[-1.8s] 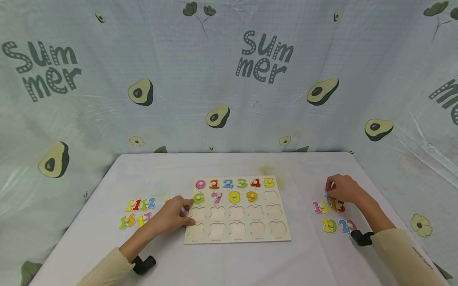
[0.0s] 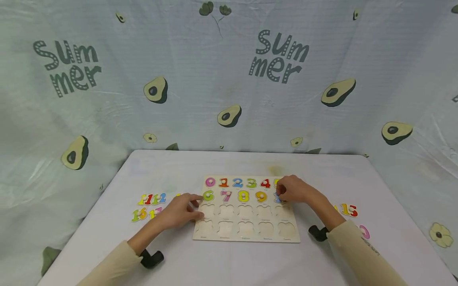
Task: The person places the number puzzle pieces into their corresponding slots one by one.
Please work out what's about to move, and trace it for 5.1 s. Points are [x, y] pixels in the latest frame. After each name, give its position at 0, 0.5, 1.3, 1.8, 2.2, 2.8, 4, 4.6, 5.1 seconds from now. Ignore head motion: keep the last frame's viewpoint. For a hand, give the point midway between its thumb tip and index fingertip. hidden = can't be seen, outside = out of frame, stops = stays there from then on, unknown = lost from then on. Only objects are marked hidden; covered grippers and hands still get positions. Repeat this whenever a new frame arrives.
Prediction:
yellow and red number 11 piece: [145, 199] [146, 199] [153, 193] [208, 210] stops
green and blue number 12 piece: [159, 199] [159, 199] [159, 199] [159, 199] [159, 199] hidden [227, 208] stops
left hand: [199, 205] [148, 194] [154, 195] [206, 208] [207, 210] [185, 195] [222, 207] [227, 209] [185, 192]
right hand: [276, 197] [276, 197] [286, 213] [287, 218] [287, 218] unknown

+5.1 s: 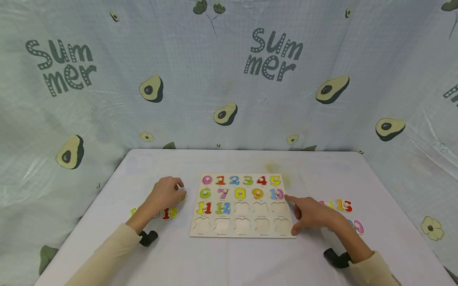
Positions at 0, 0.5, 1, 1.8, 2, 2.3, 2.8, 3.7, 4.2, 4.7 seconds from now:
yellow and green number 13 piece: [181, 196] [190, 192] [246, 209] [244, 208] stops
pink and yellow number 14 piece: [327, 204] [327, 204] [327, 204] [327, 204] [326, 205] [326, 206] [288, 199] [259, 209] stops
yellow and red number 15 piece: [344, 206] [344, 206] [344, 206] [344, 206] [344, 206] [344, 206] [344, 206] [344, 206] [344, 206] [334, 199]
left hand: [182, 190] [190, 193] [241, 208] [240, 207] [227, 200] [201, 204] [198, 211] stops

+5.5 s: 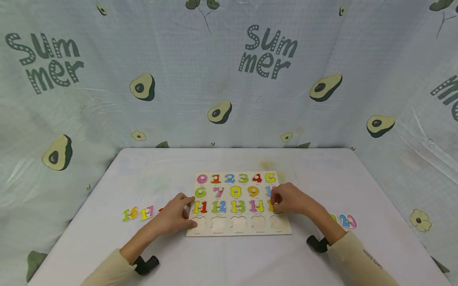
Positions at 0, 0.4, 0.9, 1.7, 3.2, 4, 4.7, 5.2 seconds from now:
green and orange number 16 piece: [130, 214] [130, 214] [131, 214] [200, 222] stops
yellow and pink number 17 piece: [147, 213] [147, 213] [147, 213] [147, 213] [164, 204] [220, 223] [220, 218] [221, 211]
left hand: [194, 211] [159, 203] [129, 215] [198, 223] [169, 205] [221, 223] [219, 217] [219, 209]

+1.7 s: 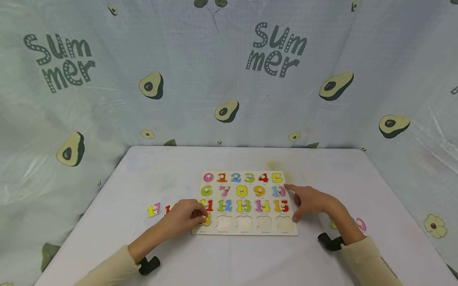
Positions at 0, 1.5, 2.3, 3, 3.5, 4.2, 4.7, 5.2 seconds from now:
yellow and pink number 17 piece: [154, 210] [171, 201] [226, 221] [225, 217] [227, 209] [227, 221] stops
red and yellow number 18 piece: [170, 209] [170, 209] [170, 209] [170, 209] [170, 209] [170, 209] [170, 209] [192, 211]
left hand: [204, 220] [176, 203] [227, 221] [225, 216] [224, 208] [225, 221] [225, 222] [202, 205]

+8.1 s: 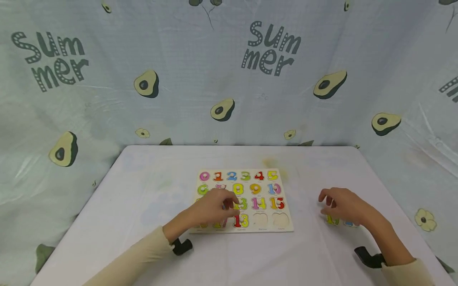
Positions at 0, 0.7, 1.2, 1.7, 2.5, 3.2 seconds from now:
yellow and green number 19 piece: [332, 220] [329, 217] [273, 218] [259, 222] stops
blue and pink number 20 piece: [350, 222] [350, 222] [350, 222] [350, 222] [344, 217] [338, 213]
left hand: [234, 209] [203, 184] stops
right hand: [316, 209] [325, 216] [271, 217] [257, 221] [318, 208] [335, 214]

